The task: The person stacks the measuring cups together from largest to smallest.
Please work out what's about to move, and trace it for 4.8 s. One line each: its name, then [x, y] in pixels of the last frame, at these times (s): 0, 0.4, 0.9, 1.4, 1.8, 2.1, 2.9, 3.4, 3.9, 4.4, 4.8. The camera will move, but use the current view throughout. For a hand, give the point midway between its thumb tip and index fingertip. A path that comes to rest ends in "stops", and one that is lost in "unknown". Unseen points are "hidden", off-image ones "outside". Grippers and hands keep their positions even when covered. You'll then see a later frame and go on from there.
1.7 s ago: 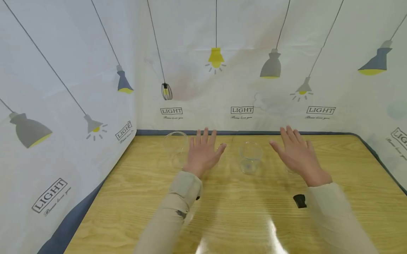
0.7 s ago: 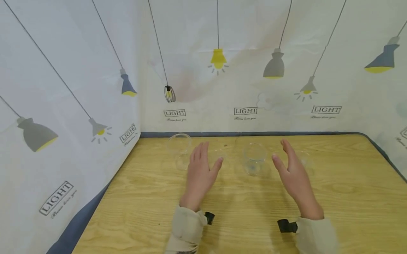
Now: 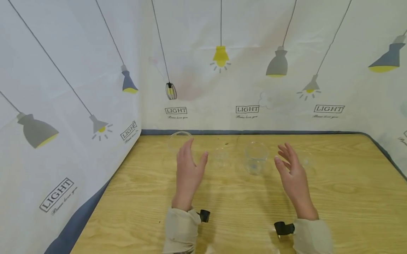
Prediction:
left hand: [201, 144] [192, 144] [186, 147] [179, 151] [180, 153] [179, 154] [180, 157] [182, 156] stops
right hand: [277, 149] [275, 151] [273, 153] [269, 158] [266, 163] [265, 162] [264, 162] [269, 161] stops

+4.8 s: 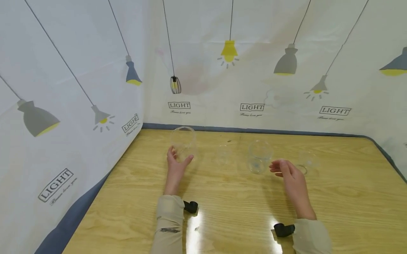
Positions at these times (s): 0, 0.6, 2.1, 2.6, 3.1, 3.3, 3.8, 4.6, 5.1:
largest clear measuring cup: [185, 144] [185, 144] [190, 152] [194, 158] [200, 166] [204, 168] [214, 171] [225, 175] [234, 177]
left hand: [184, 149] [185, 148] [193, 155] [194, 157] [201, 165] [204, 166] [212, 169] [222, 172] [229, 174]
right hand: [274, 161] [274, 162] [271, 162] [270, 162] [266, 163] [264, 164] [259, 166] [252, 170] [252, 169]

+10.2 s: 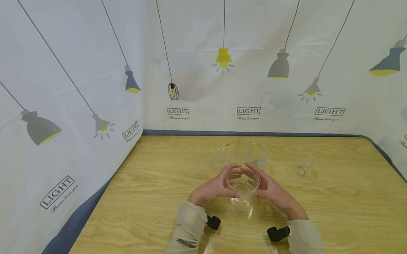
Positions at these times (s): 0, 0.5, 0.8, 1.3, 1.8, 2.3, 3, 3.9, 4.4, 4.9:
right hand: [247, 174] [249, 174] [251, 171] [255, 166] [271, 158] [275, 158] [269, 160] [265, 157] [263, 155] unknown

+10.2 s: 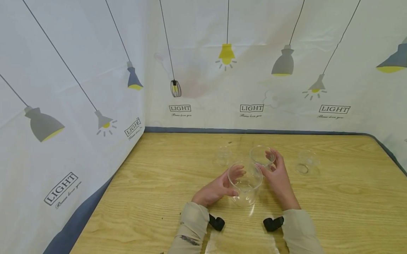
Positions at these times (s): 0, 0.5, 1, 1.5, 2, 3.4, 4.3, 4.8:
second-largest clear measuring cup: [262, 162] [263, 161] [267, 158] [271, 154] [271, 151] hidden [255, 153] [250, 156]
right hand: [262, 154] [263, 154] [266, 151] [269, 146] [269, 144] unknown

